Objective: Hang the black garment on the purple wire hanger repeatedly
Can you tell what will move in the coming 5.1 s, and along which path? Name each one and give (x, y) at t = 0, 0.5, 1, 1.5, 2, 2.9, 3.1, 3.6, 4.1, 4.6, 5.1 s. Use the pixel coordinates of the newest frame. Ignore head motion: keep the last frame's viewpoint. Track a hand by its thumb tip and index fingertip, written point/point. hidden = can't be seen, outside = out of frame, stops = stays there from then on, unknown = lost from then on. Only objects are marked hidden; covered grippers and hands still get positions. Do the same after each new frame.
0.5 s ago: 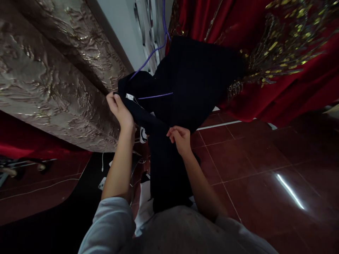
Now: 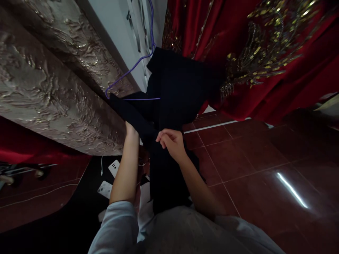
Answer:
black dress: (172, 121) (167, 165) (169, 158) (169, 149) (164, 141) (164, 136) (164, 138) (170, 120) (169, 125) (169, 116) (159, 167)
purple wire hanger: (149, 56) (149, 56) (149, 56) (149, 56) (149, 56) (149, 56) (149, 56) (149, 56) (149, 56) (156, 28) (134, 125)
right hand: (159, 133)/(157, 142) (154, 145)/(163, 120) (153, 124)/(163, 132) (176, 99)/(177, 99) (171, 93)/(176, 100) (180, 94)/(185, 101) (192, 89)/(195, 80) unknown

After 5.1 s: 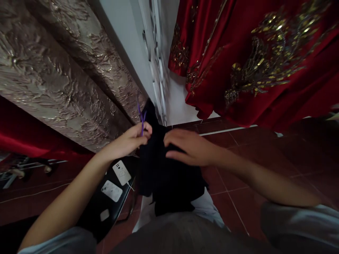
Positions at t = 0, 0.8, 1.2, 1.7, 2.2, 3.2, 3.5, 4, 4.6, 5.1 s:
black dress: (164, 166) (168, 121) (169, 126) (169, 124) (170, 122) (169, 132) (170, 132) (169, 130) (172, 154) (172, 163)
purple wire hanger: (142, 126) (139, 51) (151, 63) stops
left hand: (149, 139)/(151, 134) (151, 119)/(150, 103) (157, 128)/(156, 121) (161, 142)/(168, 139) (170, 137)/(169, 129) (168, 89)/(164, 67) (170, 99)/(164, 73) (158, 100)/(154, 104) (111, 103)/(113, 103) (159, 133)/(164, 129)
right hand: (167, 153)/(165, 147) (213, 41)/(210, 60) (225, 72)/(223, 90) (178, 144)/(178, 141) (170, 139)/(169, 140) (161, 83)/(164, 90) (172, 65)/(169, 77) (220, 86)/(217, 90) (166, 119)/(165, 123) (153, 120)/(152, 132)

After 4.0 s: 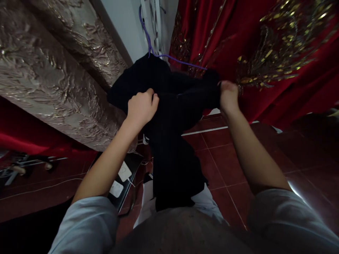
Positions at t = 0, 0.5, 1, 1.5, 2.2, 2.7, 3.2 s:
black dress: (169, 127) (172, 151) (173, 161) (172, 159) (170, 150) stops
left hand: (158, 97)/(154, 101) (109, 100)/(111, 100) (160, 131)/(164, 126) (161, 137)/(161, 136) (151, 131)/(149, 128) (124, 121)/(124, 122) (123, 133)/(121, 132)
right hand: (222, 82)/(219, 85) (166, 116)/(166, 120) (153, 117)/(152, 129) (159, 121)/(170, 123) (176, 80)/(162, 99) (174, 80)/(173, 88) (164, 95)/(162, 96)

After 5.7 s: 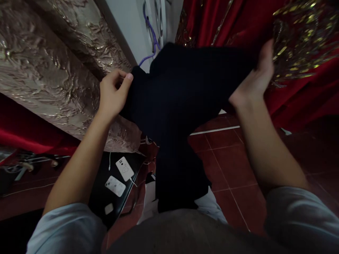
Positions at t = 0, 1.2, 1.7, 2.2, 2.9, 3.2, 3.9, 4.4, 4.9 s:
black dress: (177, 120) (172, 125) (171, 127) (168, 123) (171, 121) (171, 122) (172, 133) (176, 134) (177, 152)
purple wire hanger: (155, 51) (185, 53) (167, 51) (167, 57) stops
left hand: (135, 74)/(131, 81) (117, 101)/(137, 107) (143, 116)/(135, 107) (148, 133)/(143, 127) (172, 139)/(175, 140) (176, 133)/(177, 136) (140, 76)/(142, 77) (141, 111)/(142, 116) (181, 117)/(185, 118)
right hand: (255, 39)/(218, 48) (203, 98)/(214, 67) (202, 95)/(204, 56) (169, 127)/(171, 127) (172, 138)/(172, 142) (173, 67)/(173, 85) (165, 106)/(169, 112) (168, 118)/(172, 124) (169, 135)/(170, 122)

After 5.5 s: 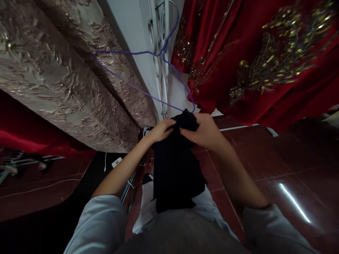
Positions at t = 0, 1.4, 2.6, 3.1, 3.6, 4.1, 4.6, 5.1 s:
black dress: (176, 162) (172, 140) (176, 127) (183, 115) (173, 144) (169, 145) (169, 123) (172, 125)
purple wire hanger: (155, 68) (155, 68) (155, 68) (178, 32) (131, 92) (126, 106) (152, 47) (159, 61)
left hand: (173, 129)/(178, 128) (128, 86)/(127, 93) (138, 72)/(135, 71) (150, 81)/(149, 65) (150, 119)/(145, 106) (120, 116)/(122, 110) (151, 116)/(152, 101) (167, 132)/(160, 128)
right hand: (182, 127)/(185, 129) (183, 95)/(192, 102) unknown

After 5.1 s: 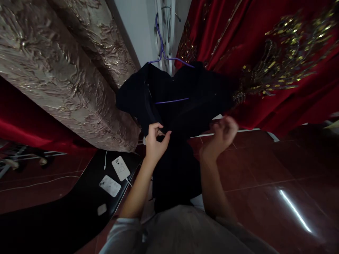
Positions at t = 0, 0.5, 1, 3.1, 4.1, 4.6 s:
black dress: (174, 126) (174, 124) (171, 123) (176, 127) (177, 153) (176, 156)
left hand: (169, 132)/(162, 128) (169, 142)/(163, 132) (169, 142)/(165, 140) (150, 119)/(149, 121) (166, 133)/(162, 136) (174, 134)/(172, 133)
right hand: (215, 124)/(220, 118) (171, 138)/(172, 144) (171, 141)/(173, 143) (176, 127)/(176, 132) (184, 102)/(184, 108) (175, 105)/(173, 103)

